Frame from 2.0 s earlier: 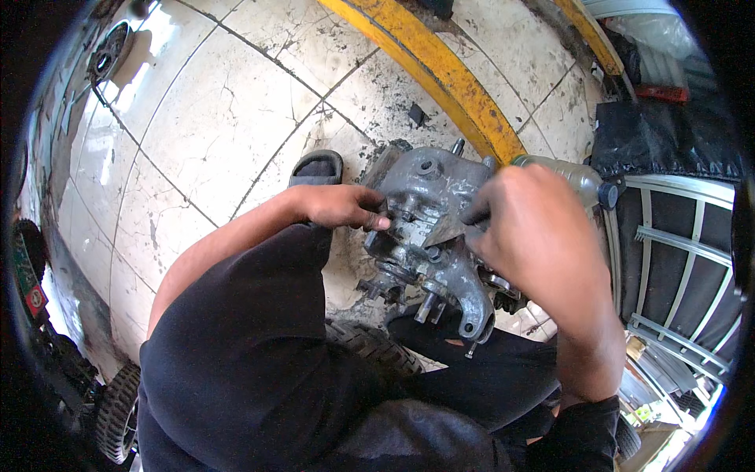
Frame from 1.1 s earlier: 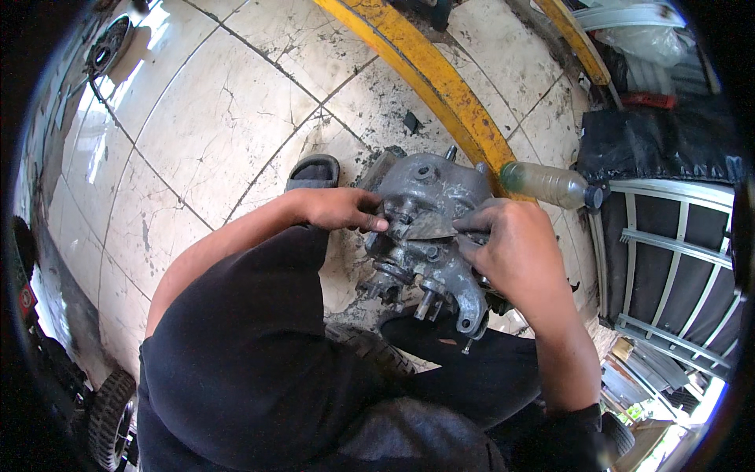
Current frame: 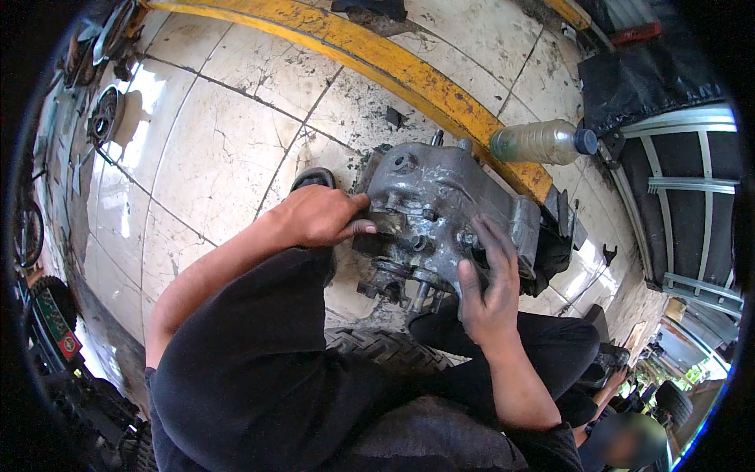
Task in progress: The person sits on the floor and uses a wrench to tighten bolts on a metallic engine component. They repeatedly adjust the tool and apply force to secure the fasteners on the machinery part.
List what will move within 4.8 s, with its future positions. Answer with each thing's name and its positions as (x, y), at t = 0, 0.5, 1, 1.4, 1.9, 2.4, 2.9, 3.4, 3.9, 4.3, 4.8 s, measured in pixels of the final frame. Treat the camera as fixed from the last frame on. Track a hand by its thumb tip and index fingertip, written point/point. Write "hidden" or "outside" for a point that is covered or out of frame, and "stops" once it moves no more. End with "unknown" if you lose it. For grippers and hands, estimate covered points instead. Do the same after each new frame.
dark narrow metal scraper: (368, 223) (377, 221) (381, 224) (373, 223) (379, 220) (380, 216) (381, 220) (383, 214) (380, 212) (386, 212) (385, 202)
left hand: (369, 228)/(357, 205) (376, 230)/(394, 202) (375, 231)/(397, 206) (366, 235)/(389, 202) (373, 233)/(399, 207) (374, 228)/(396, 203) (375, 230)/(399, 207) (379, 228)/(402, 205) (374, 227)/(401, 206) (385, 226)/(406, 203) (380, 219)/(404, 193)
right hand: (461, 260)/(475, 224) (465, 260)/(470, 229) (466, 258)/(468, 230) (461, 259)/(465, 232) (458, 261)/(460, 235) stops

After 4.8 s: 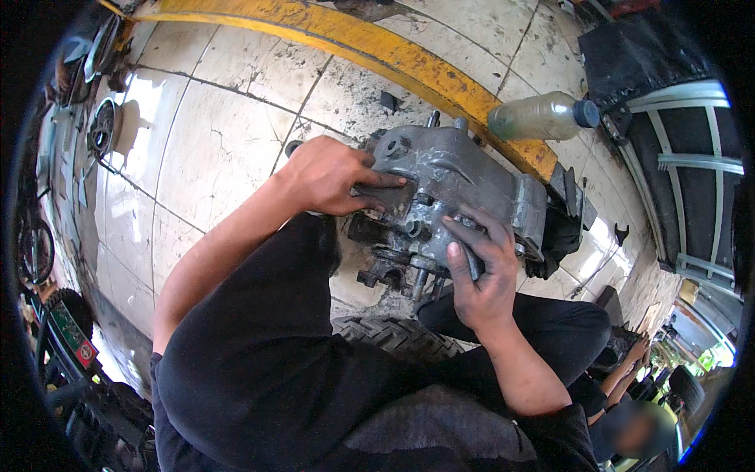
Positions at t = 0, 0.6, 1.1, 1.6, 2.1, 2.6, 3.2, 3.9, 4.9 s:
dark narrow metal scraper: (380, 194) (368, 218) (381, 213) (374, 212) (367, 213) (368, 212) (377, 215) (375, 218) (252, 145)
left hand: (376, 212)/(399, 183) (364, 231)/(378, 210) (376, 227)/(398, 202) (367, 222)/(385, 198) (365, 227)/(382, 204) (368, 229)/(384, 203) (373, 231)/(392, 205) (369, 229)/(384, 204) (283, 109)/(241, 102)
right hand: (450, 248)/(450, 224) (452, 249)/(450, 226) (452, 250)/(449, 228) (451, 249)/(447, 226) (447, 251)/(446, 227) (449, 253)/(446, 230) (446, 254)/(444, 229) (445, 253)/(442, 228) (477, 255)/(512, 182)

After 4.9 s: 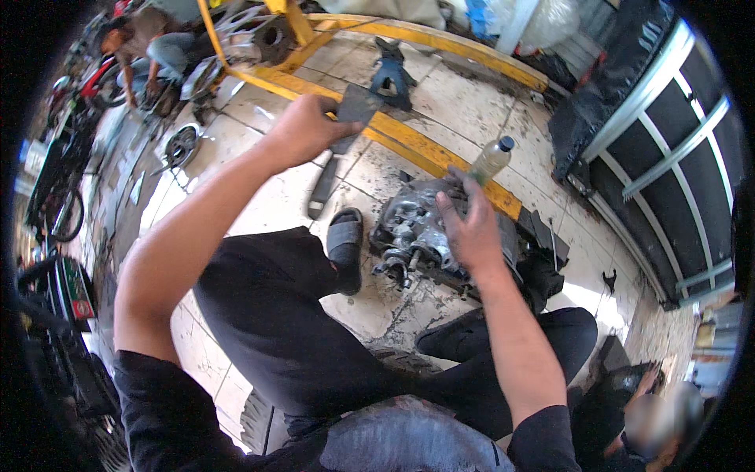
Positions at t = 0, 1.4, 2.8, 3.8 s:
dark narrow metal scraper: (340, 142) (373, 142) (380, 246) (383, 250)
wide-blade putty knife: (541, 231) (521, 139) (488, 278) (464, 286)
left hand: (358, 126)/(337, 127) (402, 173)/(376, 147) (377, 240)/(361, 252) (375, 243)/(361, 249)
right hand: (436, 198)/(452, 169) (541, 193)/(539, 167) (473, 244)/(468, 238) (471, 261)/(462, 252)

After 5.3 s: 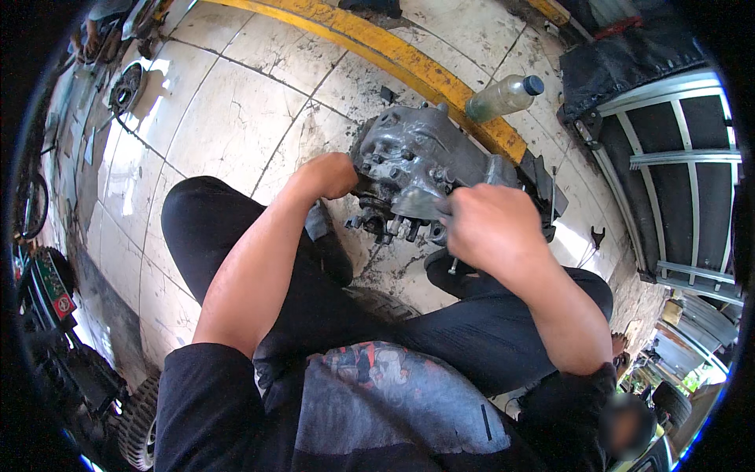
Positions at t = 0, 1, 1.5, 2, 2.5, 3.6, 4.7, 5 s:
wide-blade putty knife: (434, 208) (459, 214) (451, 210) (447, 207) (436, 208) (459, 191) (436, 190) (393, 221)
left hand: (344, 182)/(341, 185) (356, 184)/(338, 183) (355, 180)/(339, 184) (345, 183)/(341, 185) (346, 185)/(342, 187) (348, 182)/(343, 186) (357, 179)/(343, 184) (365, 178)/(344, 182)
right hand: (464, 228)/(470, 225) (487, 223)/(492, 215) (480, 219)/(484, 217) (475, 226)/(486, 224) (462, 223)/(466, 220) (481, 205)/(481, 199) (465, 212)/(471, 217) (413, 241)/(415, 239)

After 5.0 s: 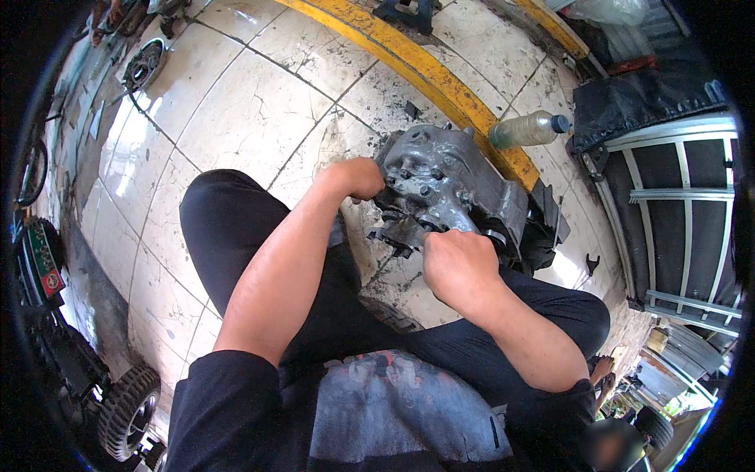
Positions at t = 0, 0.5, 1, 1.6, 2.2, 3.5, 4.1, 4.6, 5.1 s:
dark narrow metal scraper: hidden hidden hidden hidden hidden hidden hidden (398, 205) (372, 200)
wide-blade putty knife: (418, 236) (407, 224) (410, 225) (412, 225) (420, 216) (412, 220) (399, 222) (412, 227) (378, 234)
left hand: (387, 190)/(364, 191) (385, 192)/(371, 195) (378, 191)/(371, 194) (375, 188)/(372, 194) (379, 188)/(376, 194) (378, 188)/(376, 193) (381, 188)/(369, 193) (385, 215)/(392, 201) (370, 175)/(400, 191)
right hand: (436, 257)/(436, 256) (420, 242)/(425, 247) (427, 245)/(431, 249) (422, 239)/(431, 243) (448, 225)/(454, 221) (422, 231)/(429, 237) (407, 249)/(407, 244) (408, 239)/(422, 214) (368, 275)/(380, 241)

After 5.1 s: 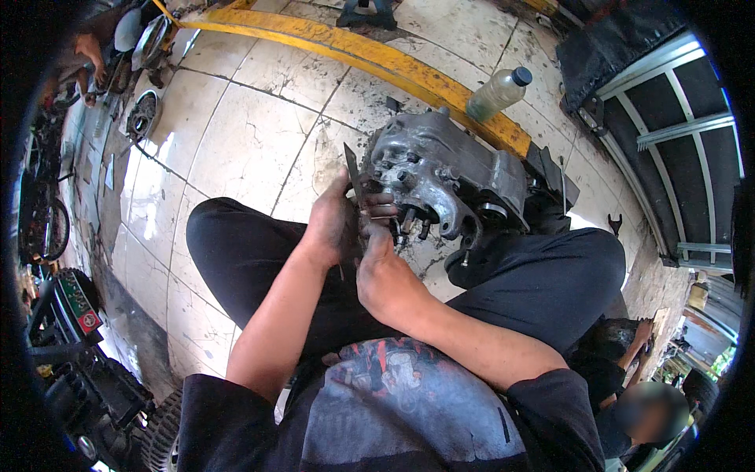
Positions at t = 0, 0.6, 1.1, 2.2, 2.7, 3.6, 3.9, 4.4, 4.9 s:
dark narrow metal scraper: (354, 195) (370, 204) (381, 196) (360, 199) (365, 204) (368, 198) (371, 198) stops
wide-blade putty knife: (365, 224) (385, 262) (399, 260) stops
left hand: (347, 172)/(379, 181) (374, 219)/(367, 212) (378, 212)/(374, 212) (358, 218)/(353, 197) (359, 227)/(361, 188) (365, 205)/(360, 201) (364, 208)/(361, 201) stops
right hand: (361, 264)/(368, 231) (387, 314)/(391, 266) (404, 299)/(413, 252) (400, 305)/(409, 256) (398, 307)/(403, 257) (399, 307)/(402, 253) (398, 311)/(399, 257) (397, 310)/(401, 254) (400, 306)/(403, 252)

